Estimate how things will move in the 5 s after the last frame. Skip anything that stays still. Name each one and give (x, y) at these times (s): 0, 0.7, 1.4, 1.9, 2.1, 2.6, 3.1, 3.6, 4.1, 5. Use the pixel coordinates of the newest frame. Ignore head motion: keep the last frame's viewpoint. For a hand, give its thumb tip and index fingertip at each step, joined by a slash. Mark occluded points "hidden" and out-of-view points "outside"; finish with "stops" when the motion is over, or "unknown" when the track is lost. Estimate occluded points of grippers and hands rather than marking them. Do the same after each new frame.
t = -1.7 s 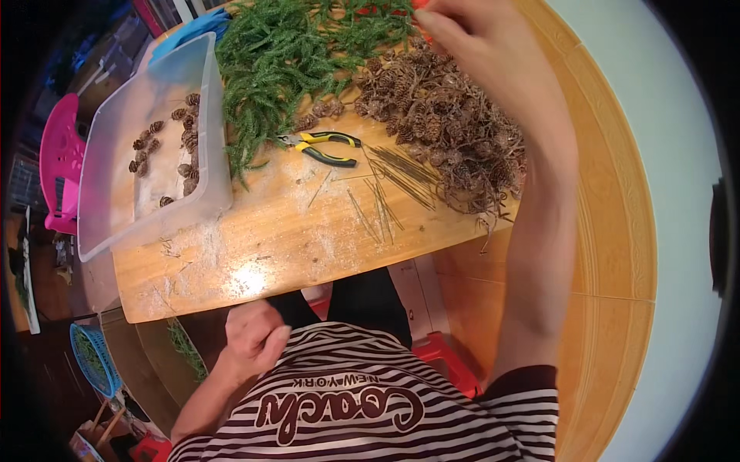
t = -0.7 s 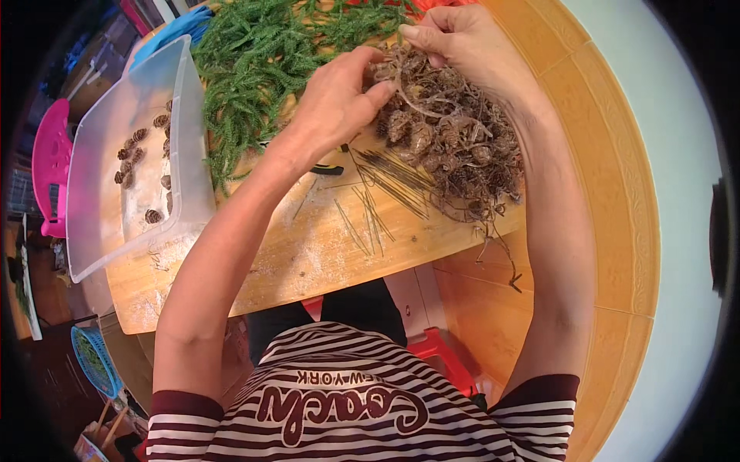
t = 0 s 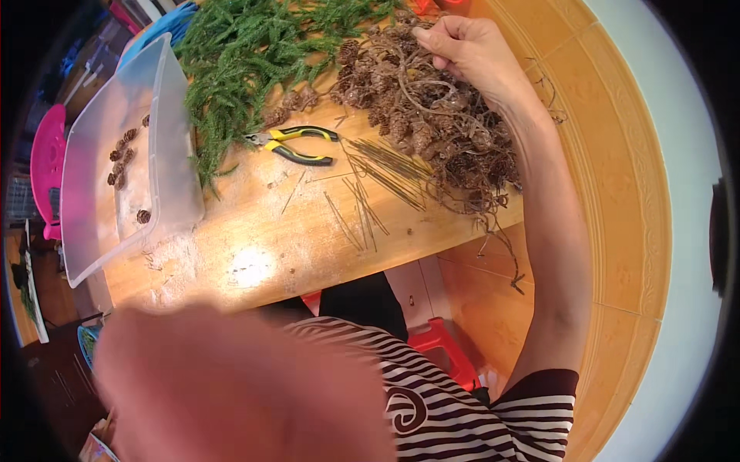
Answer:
tangled bunch of pine cones on twine: (439, 113) (431, 113) (437, 114) (441, 102) (431, 99) (437, 97) (446, 104) (445, 100) (437, 114) (449, 104)
small dark pine cone: (349, 52) (344, 56) (344, 58) (342, 59) (342, 60) (340, 62) (339, 67) stops
left hand: (331, 171)/(361, 174) (197, 421)/(223, 421) (392, 132)/(378, 110) (388, 137)/(381, 132) (390, 145)/(386, 133) (377, 135)/(378, 132) (380, 139)/(385, 137) (382, 123)/(389, 143) (381, 162)/(374, 190) (417, 132)/(409, 152)
right hand: (415, 32)/(430, 53) (399, 31)/(416, 51) (423, 12)/(429, 46) (404, 122)/(407, 83) (407, 120)/(413, 94) (403, 134)/(421, 129) (398, 132)/(419, 142) (399, 129)/(418, 138) (428, 109)/(435, 120) (392, 105)/(422, 117)

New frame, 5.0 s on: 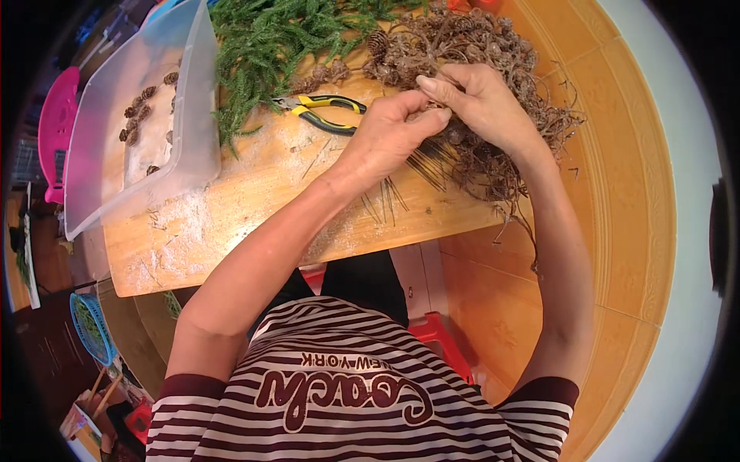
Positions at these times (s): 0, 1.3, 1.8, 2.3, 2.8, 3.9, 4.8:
tangled bunch of pine cones on twine: (476, 90) (470, 97) (478, 94) (480, 96) (481, 95) (468, 96) (461, 104)
small dark pine cone: (378, 43) (395, 36) (389, 51) (404, 63) (398, 68) hidden hidden
left hand: (447, 109)/(437, 129) (206, 75)/(197, 53) (407, 55)/(389, 52) (422, 70)/(404, 61) (416, 70)/(404, 87) (395, 103)/(396, 106) (448, 67)/(436, 90)
right hand: (423, 82)/(450, 99) (478, 47)/(481, 67) (487, 68)/(482, 76) (415, 47)/(432, 61) (416, 48)/(430, 62) (445, 27)/(448, 45) (444, 41)/(462, 53)

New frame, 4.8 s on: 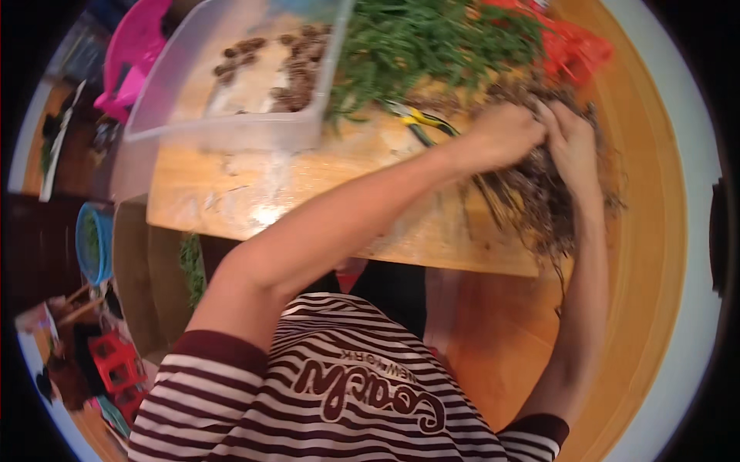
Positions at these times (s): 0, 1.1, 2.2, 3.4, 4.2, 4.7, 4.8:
tangled bunch of pine cones on twine: (538, 162) (547, 159) (551, 155) (548, 162) (551, 169) (552, 174) (551, 175)
left hand: (540, 129)/(523, 144) (425, 56)/(410, 43) (523, 104)/(501, 96) (521, 101)/(511, 90) (523, 111)/(509, 120) (523, 116)/(513, 124) (524, 117)/(514, 123)
right hand: (540, 105)/(549, 119) (575, 109)/(575, 131) (557, 119)/(560, 143) (545, 127)/(554, 150) (556, 124)/(550, 139) (529, 98)/(561, 116) (532, 94)/(559, 116)

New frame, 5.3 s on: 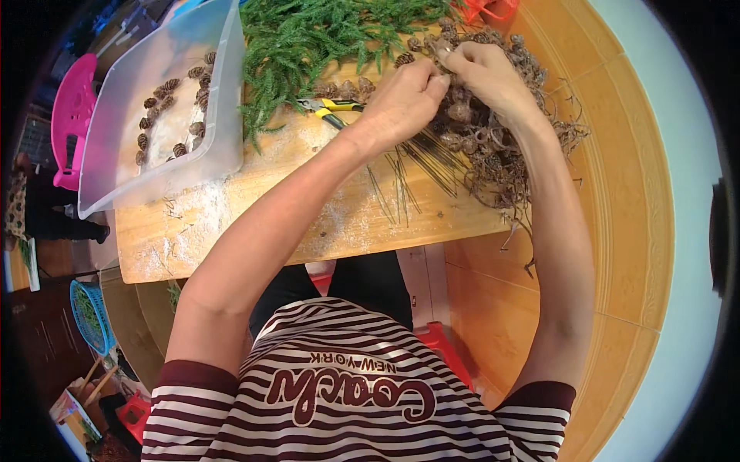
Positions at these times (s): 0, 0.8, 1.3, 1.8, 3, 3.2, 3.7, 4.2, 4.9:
tangled bunch of pine cones on twine: (497, 118) (491, 113) (492, 115) (491, 116) (488, 121) (481, 116) (489, 107) (485, 115) (487, 119)
left hand: (445, 82)/(435, 89) (460, 95)/(447, 91) (457, 100)/(447, 92) (452, 108)/(442, 108) (423, 118)/(410, 124) (403, 60)/(399, 65) (404, 62)/(408, 55) (372, 20)/(356, 4) (376, 92)/(375, 60)
right hand: (439, 52)/(455, 76) (452, 60)/(449, 77) (445, 59)/(448, 80) (441, 74)/(452, 91) (438, 82)/(458, 105) (461, 88)/(480, 105) (492, 97)/(501, 115) (475, 96)/(484, 113) (505, 78)/(511, 100)

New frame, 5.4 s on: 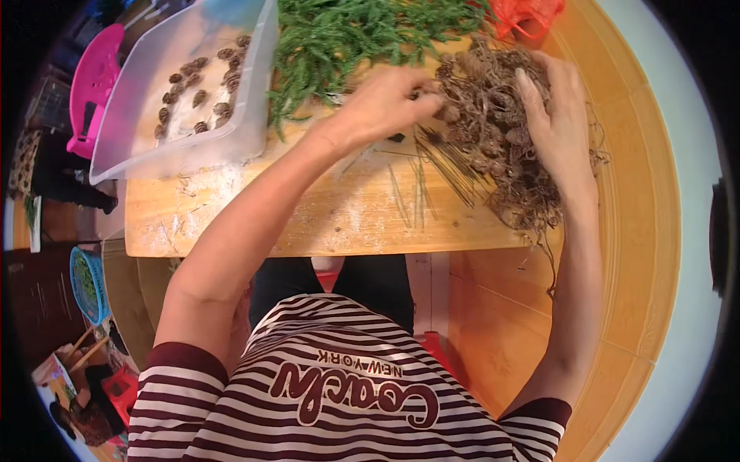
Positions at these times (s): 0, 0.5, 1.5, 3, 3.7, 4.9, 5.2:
tangled bunch of pine cones on twine: (509, 129) (515, 130) (527, 125) (523, 118) (520, 124) (517, 123) (522, 117)
small brown pine cone: (358, 87) (358, 87) (358, 87) hidden (387, 97) hidden hidden
left hand: (438, 103)/(423, 101) (433, 130)/(412, 129) (454, 231)/(443, 250) (361, 95)/(363, 85) (374, 76)/(397, 81) (472, 113)/(458, 72) (466, 122)/(462, 102)
right hand: (522, 80)/(526, 63) (446, 86)/(438, 65) (427, 67)/(434, 59) (439, 66)/(447, 72) (424, 70)/(435, 78) (462, 41)/(446, 52) (431, 64)/(434, 62)

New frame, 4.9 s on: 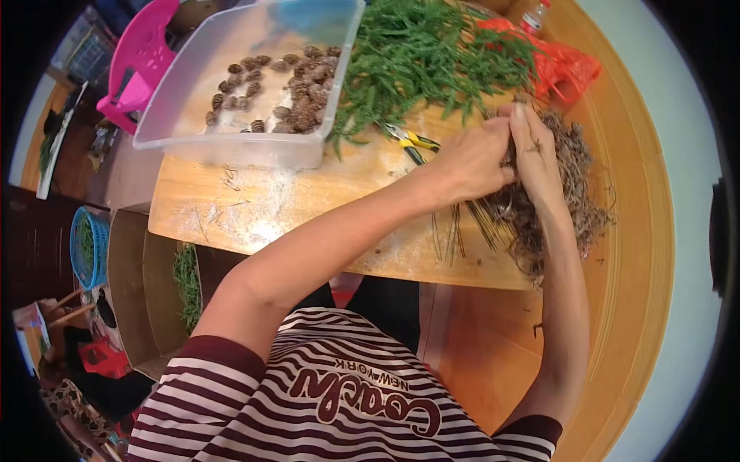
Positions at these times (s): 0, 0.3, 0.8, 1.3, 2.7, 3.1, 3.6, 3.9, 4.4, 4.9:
left hand: (513, 170)/(507, 131) (505, 176)/(503, 157) (505, 176)/(500, 180) (504, 192)/(495, 205) (479, 180)/(474, 192) (473, 182)/(471, 196) (469, 175)/(462, 187) (469, 168)/(460, 180) (478, 176)/(471, 186) (484, 211)/(476, 216)
right hand: (521, 108)/(502, 111) (492, 123)/(490, 118) (513, 162)/(510, 110) (497, 130)/(507, 104) (460, 122)/(480, 127) (454, 122)/(474, 127) (461, 151)/(469, 109) (478, 140)/(468, 118) (458, 110)/(466, 125) (485, 99)/(486, 107)

